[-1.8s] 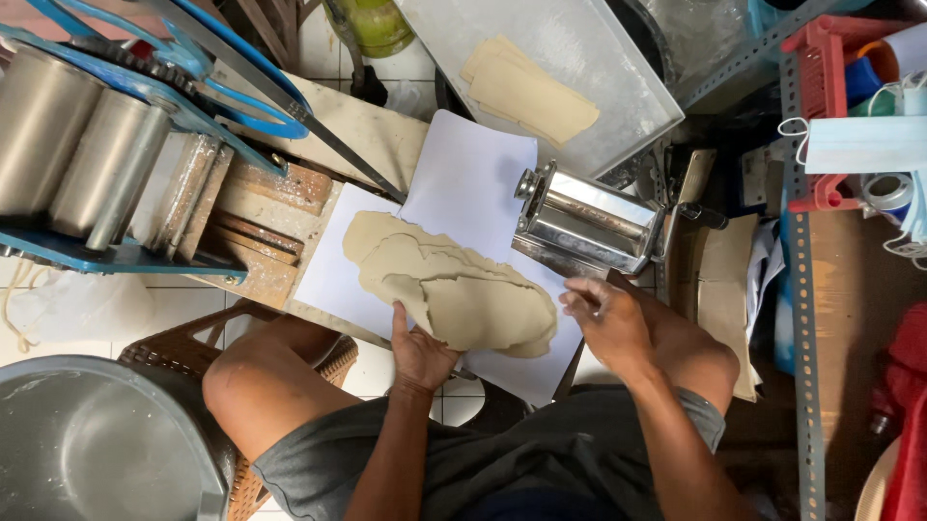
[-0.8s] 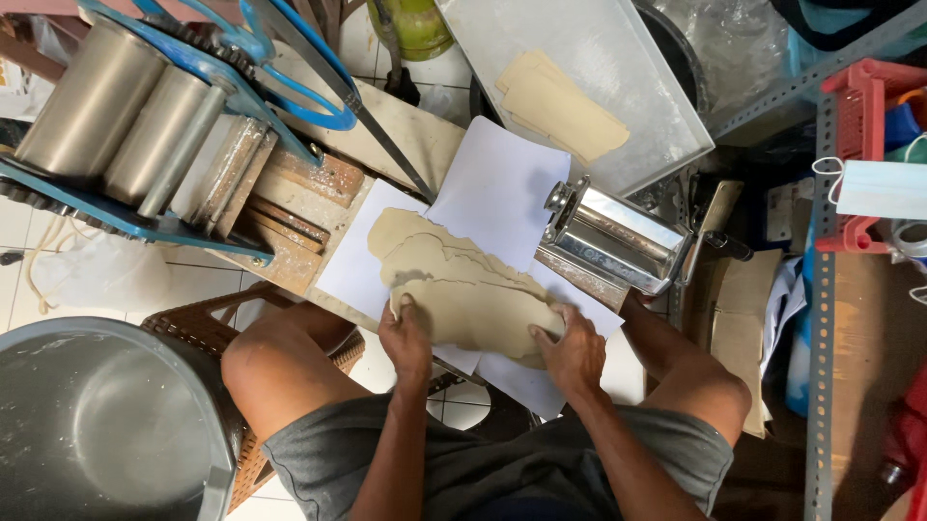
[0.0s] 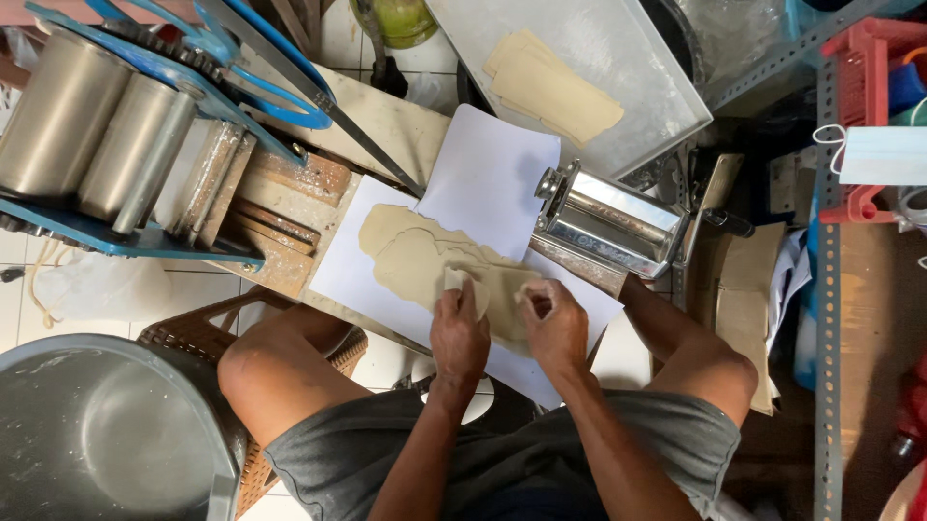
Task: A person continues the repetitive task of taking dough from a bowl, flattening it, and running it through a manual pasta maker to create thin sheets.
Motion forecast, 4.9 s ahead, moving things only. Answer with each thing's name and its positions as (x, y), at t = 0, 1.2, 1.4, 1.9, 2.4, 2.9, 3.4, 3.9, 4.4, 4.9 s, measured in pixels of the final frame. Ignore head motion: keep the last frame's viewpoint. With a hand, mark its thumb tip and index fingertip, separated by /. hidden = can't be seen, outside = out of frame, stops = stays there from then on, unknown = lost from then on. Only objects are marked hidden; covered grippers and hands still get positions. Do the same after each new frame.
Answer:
pale dough sheet: (495, 300) (489, 297) (488, 295) (490, 290) (489, 288) (537, 310) (592, 279) (592, 289) (561, 320) (575, 320)
left hand: (479, 312)/(471, 282) (476, 306)/(460, 268) (476, 307)/(460, 267) (486, 299)/(489, 263) (461, 280)/(445, 271) (504, 296)/(514, 280) (546, 248)/(564, 258) (546, 265)/(543, 266) (543, 319)/(545, 312) (582, 326)/(564, 316)
right hand: (520, 298)/(525, 289) (491, 315)/(527, 282) (491, 315)/(526, 279) (494, 303)/(525, 267) (515, 288)/(532, 276) (573, 294)/(573, 296) (648, 278)/(636, 282) (650, 284)/(624, 282) (569, 327)/(582, 313) (571, 334)/(586, 311)

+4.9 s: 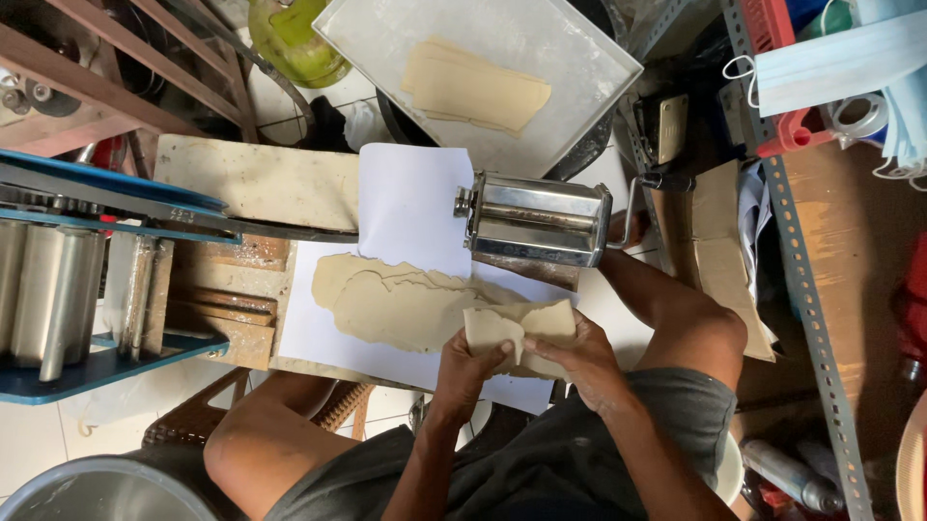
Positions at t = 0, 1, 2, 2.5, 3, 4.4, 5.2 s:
pale dough sheet: (520, 333) (534, 334) (536, 317) (551, 258) (557, 201) (567, 205) (574, 204)
left hand: (522, 340)/(507, 331) (522, 329)/(517, 322) (520, 311)/(518, 304) (492, 271)/(516, 224) (496, 205)/(501, 189) (516, 201)/(556, 175) (543, 219)/(547, 197)
right hand: (520, 347)/(535, 317) (545, 330)/(553, 313) (539, 315)/(558, 294) (603, 304)/(593, 240) (588, 229)/(592, 200) (581, 236)/(594, 234) (585, 235)/(595, 230)

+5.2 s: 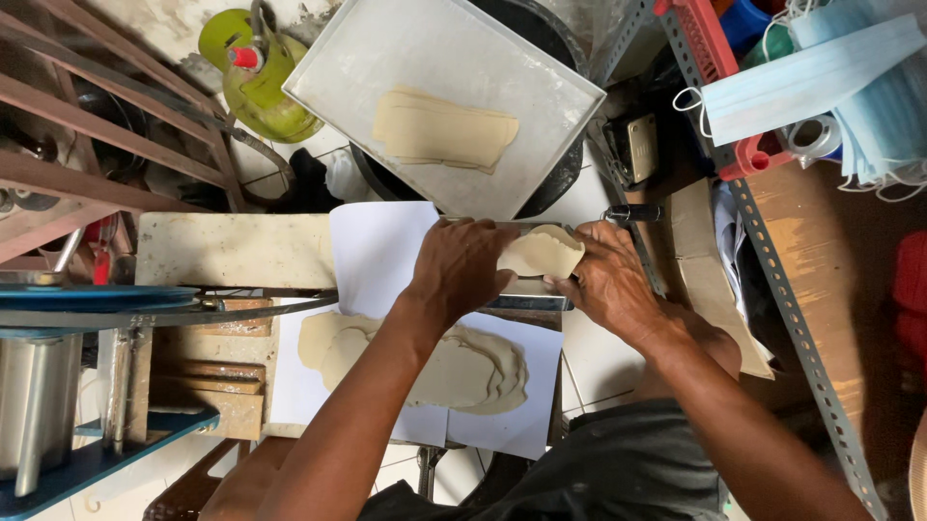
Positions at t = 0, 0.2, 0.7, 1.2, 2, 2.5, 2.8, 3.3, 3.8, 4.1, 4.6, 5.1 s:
pale dough sheet: (539, 253) (546, 255) (537, 262) (519, 296) (510, 299) (508, 300) (506, 297) (504, 296) (509, 272) (525, 271) stops
pasta maker crank with black grip: (616, 214) (616, 214) (603, 233) (592, 289) (594, 321) (605, 357) (619, 370) (645, 347) (655, 254) (643, 228) (618, 196) (595, 267)
left hand: (509, 272)/(511, 249) (513, 264)/(525, 252) (496, 276)/(516, 276) (502, 299)/(552, 261) (520, 313)/(552, 280) (518, 320)/(549, 275) (523, 328)/(550, 275) (521, 320)/(549, 268) (519, 317)/(529, 257) (522, 203)/(527, 214) (523, 211)/(534, 209) (528, 218)/(537, 218)
right hand: (555, 282)/(564, 276) (557, 282)/(560, 272) (615, 256)/(613, 205) (586, 313)/(595, 283) (585, 339)/(598, 333) (603, 377)/(617, 382) (628, 398)/(624, 380) (668, 354)/(663, 346) (697, 255)/(680, 222) (689, 217)/(668, 210) (642, 168)/(630, 172) (602, 244)/(604, 253)

